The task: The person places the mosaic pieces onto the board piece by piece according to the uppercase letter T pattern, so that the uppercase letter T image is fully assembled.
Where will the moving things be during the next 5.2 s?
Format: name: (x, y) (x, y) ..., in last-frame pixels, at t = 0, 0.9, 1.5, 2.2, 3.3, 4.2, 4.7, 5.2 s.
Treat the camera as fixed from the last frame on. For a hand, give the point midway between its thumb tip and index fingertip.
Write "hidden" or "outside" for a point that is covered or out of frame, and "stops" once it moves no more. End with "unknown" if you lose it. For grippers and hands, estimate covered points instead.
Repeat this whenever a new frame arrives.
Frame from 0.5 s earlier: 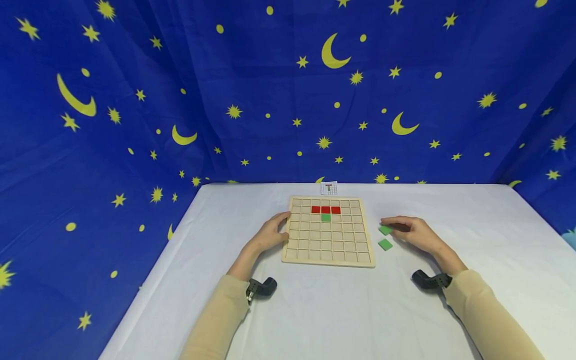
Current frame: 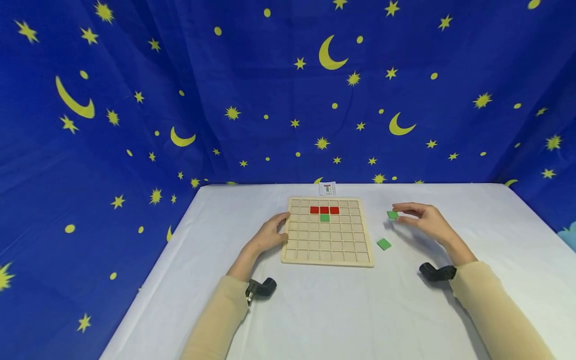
green square mosaic tile: (392, 214) (364, 210) (330, 214) (325, 223) stops
right hand: (393, 213) (365, 207) (331, 212) (324, 221) (325, 209) (380, 218) (384, 229) (383, 238)

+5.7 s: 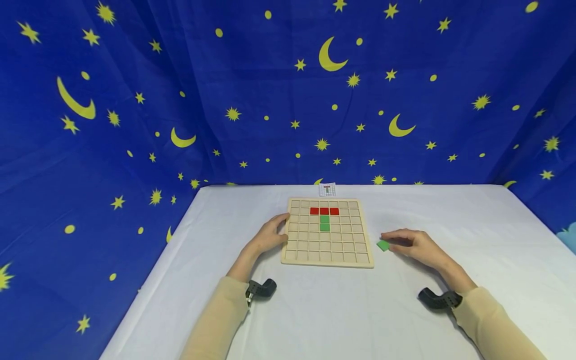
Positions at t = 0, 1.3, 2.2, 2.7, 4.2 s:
green square mosaic tile: (383, 245) (382, 220) (330, 219) (324, 226) (325, 236)
right hand: (384, 243) (384, 217) (332, 217) (326, 226) (325, 236)

